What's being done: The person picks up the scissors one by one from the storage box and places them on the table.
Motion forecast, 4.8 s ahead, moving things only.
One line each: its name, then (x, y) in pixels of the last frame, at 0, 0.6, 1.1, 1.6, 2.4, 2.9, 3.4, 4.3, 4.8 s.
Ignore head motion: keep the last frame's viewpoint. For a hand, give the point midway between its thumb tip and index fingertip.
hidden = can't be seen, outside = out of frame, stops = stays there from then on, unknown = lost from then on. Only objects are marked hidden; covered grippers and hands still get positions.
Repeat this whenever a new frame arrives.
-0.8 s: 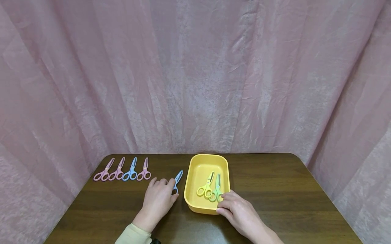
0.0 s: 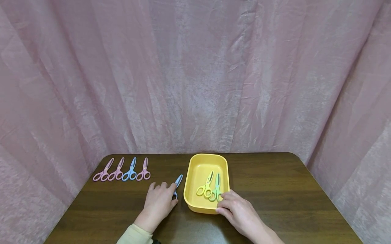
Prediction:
blue scissors: (175, 187) (175, 187) (175, 186) (174, 188) (174, 188) (175, 187) (174, 183) (171, 176) (167, 172)
left hand: (174, 195) (174, 196) (174, 197) (174, 198) (175, 202) (175, 202) (176, 198) (174, 188) (171, 182)

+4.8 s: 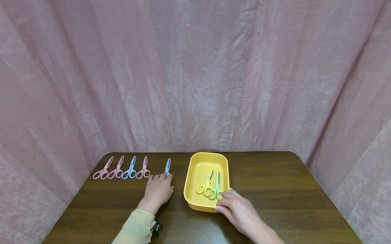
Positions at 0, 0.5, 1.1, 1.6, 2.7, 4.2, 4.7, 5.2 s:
blue scissors: (167, 170) (163, 167) (160, 167) stops
left hand: (171, 181) (167, 177) (165, 176) (164, 176) (163, 177) (174, 171) (185, 172) (196, 175)

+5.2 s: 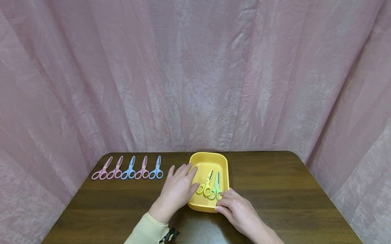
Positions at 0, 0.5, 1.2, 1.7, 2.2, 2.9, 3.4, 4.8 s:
yellow scissors: (206, 184) (206, 184) (207, 183) (207, 183) (207, 183) (207, 182) (206, 183) (194, 173)
left hand: (196, 175) (201, 182) (208, 191) (207, 192) (206, 192) (205, 191) (205, 193) (194, 184)

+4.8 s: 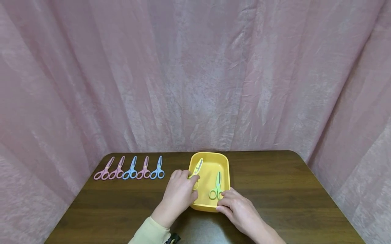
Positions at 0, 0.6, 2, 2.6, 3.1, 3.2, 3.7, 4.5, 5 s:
yellow scissors: (195, 173) (179, 178) (173, 185) stops
left hand: (195, 184) (180, 188) (174, 195) (174, 197) (175, 197) (175, 197) (176, 196) (178, 205) (179, 204)

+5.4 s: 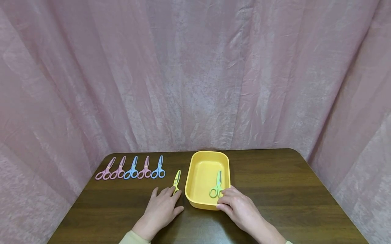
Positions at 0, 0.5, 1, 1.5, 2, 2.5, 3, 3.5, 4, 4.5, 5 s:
yellow scissors: (175, 184) (176, 179) (176, 173) (175, 169) stops
left hand: (180, 199) (181, 192) (182, 185) (181, 179) (180, 177) (180, 177) (179, 177) (179, 177) (179, 177) (178, 175) (181, 174)

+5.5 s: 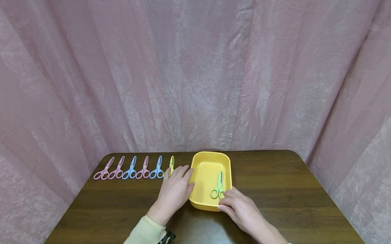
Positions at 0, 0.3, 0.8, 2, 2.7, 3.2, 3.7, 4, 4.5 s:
green scissors: (219, 187) (219, 187) (219, 187) (222, 187) (216, 184) (214, 183) (214, 183) (213, 182) (208, 178)
left hand: (191, 176) (203, 181) (214, 187) (220, 193) (214, 190) (212, 189) (212, 189) (210, 187) (206, 184)

